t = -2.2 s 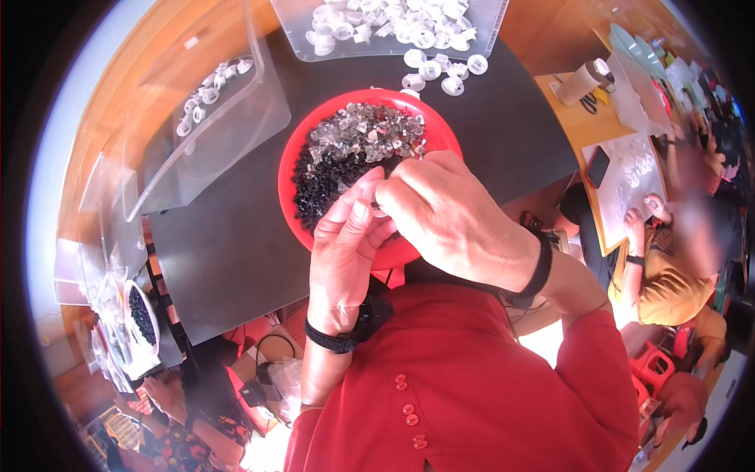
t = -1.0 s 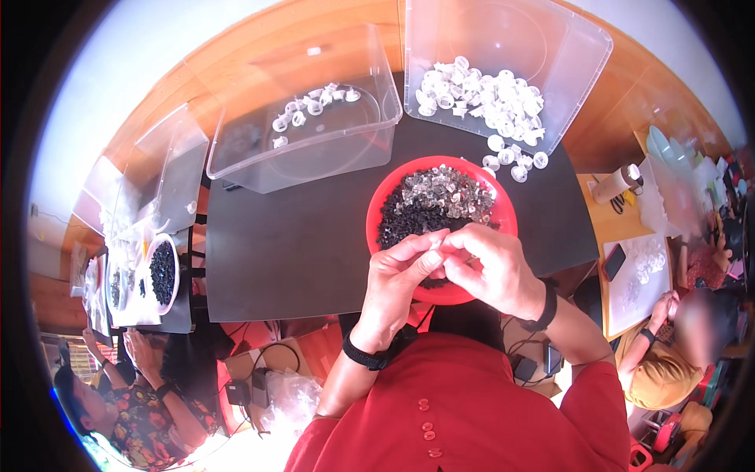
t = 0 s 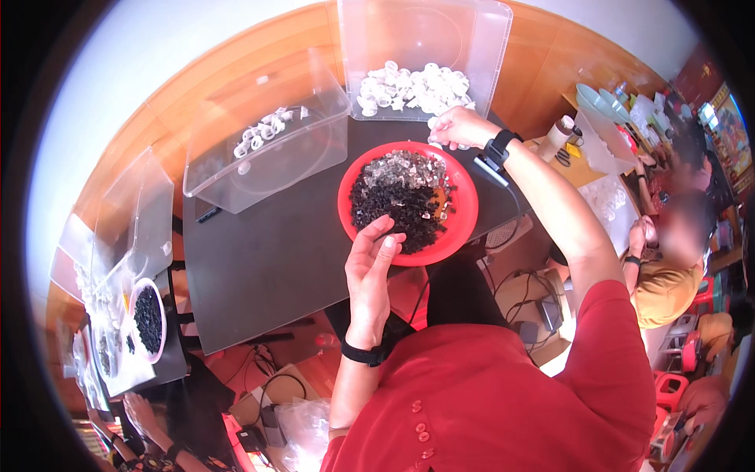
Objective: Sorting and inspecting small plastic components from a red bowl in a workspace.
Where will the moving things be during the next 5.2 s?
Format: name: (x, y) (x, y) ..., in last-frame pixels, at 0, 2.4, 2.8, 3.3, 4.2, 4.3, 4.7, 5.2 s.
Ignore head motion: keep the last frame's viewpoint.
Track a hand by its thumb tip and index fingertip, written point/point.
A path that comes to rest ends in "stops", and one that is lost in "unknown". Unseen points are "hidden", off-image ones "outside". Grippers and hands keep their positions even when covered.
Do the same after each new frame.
white plastic cap: (434, 123) (420, 227) (426, 216) (430, 212) (427, 207) (427, 207) (402, 213) (409, 219)
left hand: (393, 238)/(387, 218) (435, 213)/(441, 218) (414, 206)/(425, 192) (420, 206)/(424, 190) (423, 209)/(420, 191) (423, 208)/(423, 191) (395, 214)/(397, 194) (409, 218)/(411, 205)
right hand: (434, 139)/(435, 141) (442, 198)/(443, 197) (448, 198)/(452, 192) (446, 216)/(449, 211) (442, 206)/(441, 202) (441, 206)/(442, 202) (466, 203)/(468, 201) (455, 221)/(459, 219)

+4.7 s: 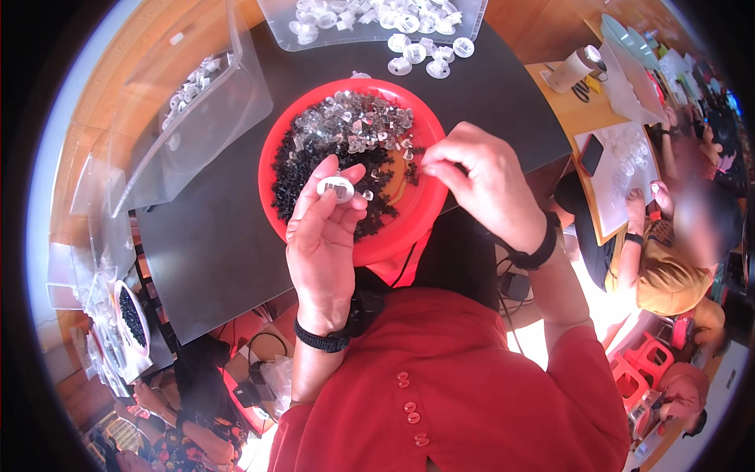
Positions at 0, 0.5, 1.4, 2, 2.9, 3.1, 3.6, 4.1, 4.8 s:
white plastic cap: (336, 189) (344, 199) (357, 219) (372, 192) (382, 184) (384, 196) (366, 188) (295, 150) hidden
left hand: (323, 196)/(331, 159) (342, 200)/(348, 177) (375, 202)/(379, 199) (347, 192)/(376, 165) (387, 203)/(379, 169) (390, 212)/(387, 174) (367, 201)/(372, 167) (324, 205)/(311, 148) (246, 439)/(283, 416)
right hand: (433, 165)/(437, 162) (423, 181)/(427, 179) (395, 194)/(397, 187) (402, 197)/(408, 186) (400, 197)/(401, 182) (402, 207)/(401, 194) (376, 196)/(375, 184) (292, 141)/(307, 138) (475, 124)/(477, 126)

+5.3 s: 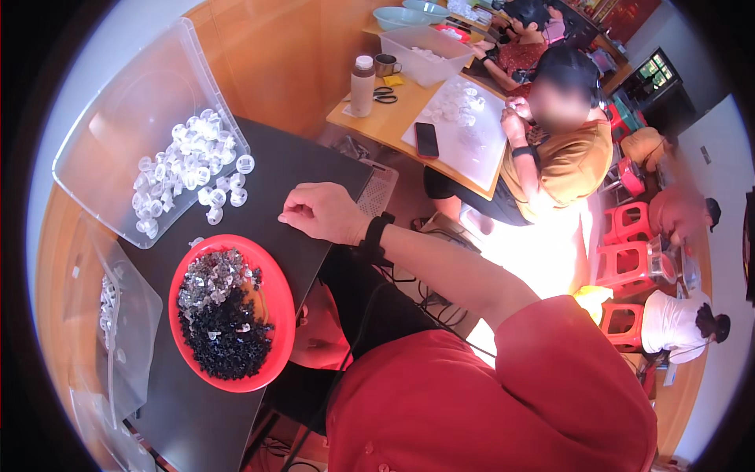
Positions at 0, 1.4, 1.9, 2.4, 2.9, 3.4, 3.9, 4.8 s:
left hand: (286, 444)/(312, 419) (352, 422)/(371, 389) outside/(323, 459) outside/(320, 450) outside/(331, 451) outside/(337, 458) outside/(356, 456) outside
right hand: (285, 220)/(293, 216) (287, 218)/(291, 212) (466, 436)/outside outside (635, 400)/(614, 424) (594, 442)/(580, 431) (387, 415)/(384, 415) (291, 211)/(294, 209)

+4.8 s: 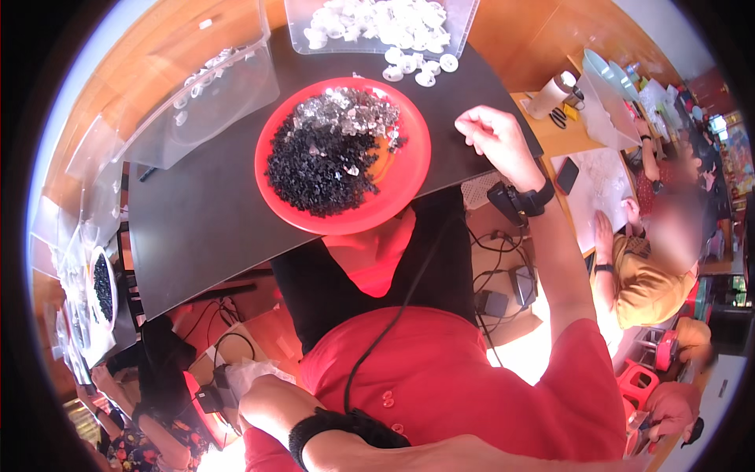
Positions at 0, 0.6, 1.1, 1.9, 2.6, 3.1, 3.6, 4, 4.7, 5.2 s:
white plastic cap: (425, 78) (425, 78) (412, 75) (304, 183) (307, 192) (330, 188) (330, 183) (348, 168) (358, 153) (366, 150)
left hand: outside/(617, 464) (708, 404)/(717, 370) (334, 213)/(349, 216) (298, 178)/(310, 155) (303, 185)/(319, 174) (349, 176)/(350, 171) (348, 167)/(346, 168) (327, 157)/(359, 147) (338, 152)/(358, 126) (350, 154)/(363, 127)
right hand: (460, 124)/(461, 126) (433, 72)/(429, 61) (422, 70)/(416, 78) (403, 128)/(404, 125) (363, 172)/(368, 165) (362, 164)/(363, 161) (367, 158)/(373, 153) (378, 151)/(385, 144) (384, 151)/(382, 127) (378, 143)/(376, 125)

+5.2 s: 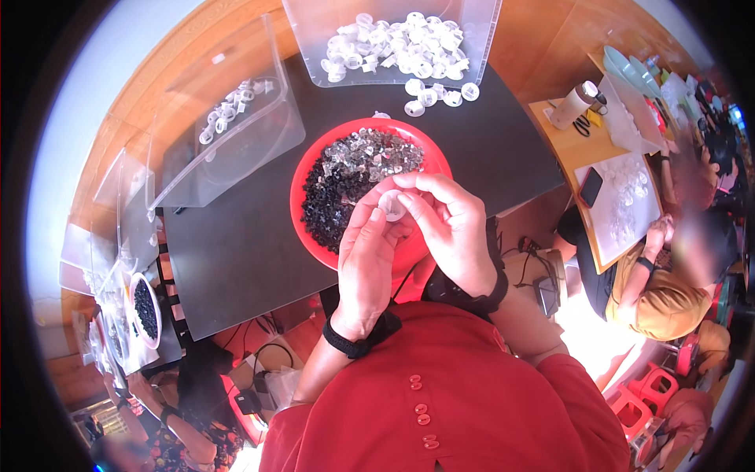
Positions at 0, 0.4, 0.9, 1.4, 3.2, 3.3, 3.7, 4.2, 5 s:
white plastic cap: (393, 205) (388, 206) (359, 211) (339, 220) (380, 208) (380, 208) (380, 211) (381, 215) (338, 155)
left hand: (378, 210)/(389, 179) (379, 209)/(390, 179) (349, 213)/(359, 183) (332, 222)/(340, 194) (370, 218)/(376, 187) (371, 219)/(376, 188) (371, 223)/(377, 192) (387, 232)/(378, 196) (394, 294)/(395, 255)
right hand: (404, 197)/(401, 181) (405, 201)/(405, 188) (416, 192)/(416, 182) (410, 220)/(407, 216) (394, 211)/(398, 204) (394, 212)/(399, 205) (393, 214)/(402, 210) (393, 223)/(396, 213) (341, 144)/(349, 147)

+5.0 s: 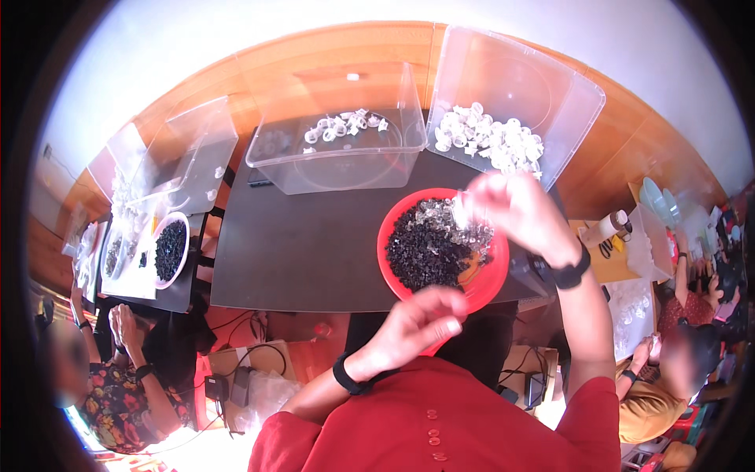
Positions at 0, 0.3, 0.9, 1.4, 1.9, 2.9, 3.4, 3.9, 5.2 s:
white plastic cap: (462, 210) (371, 107) hidden hidden hidden hidden hidden hidden hidden
white plastic cap: (472, 193) (472, 193) (472, 193) (472, 193) (472, 193) (471, 247) (455, 244) (459, 251) (458, 266)
left hand: (456, 327)/(462, 300) (442, 397)/(448, 385) (439, 385)/(437, 382) (386, 292)/(364, 260) (392, 281)/(385, 236) (446, 260)/(449, 229) (444, 248)/(444, 241) (444, 258)/(445, 239) (451, 273)/(451, 254)
right hand: (471, 204)/(470, 208) (489, 142)/(480, 146) (522, 234)/(525, 234) (524, 236)/(526, 235) (520, 241)/(522, 241) (473, 235)/(467, 249) (466, 252)/(465, 260) (470, 254)/(469, 262) (489, 251)/(496, 250)

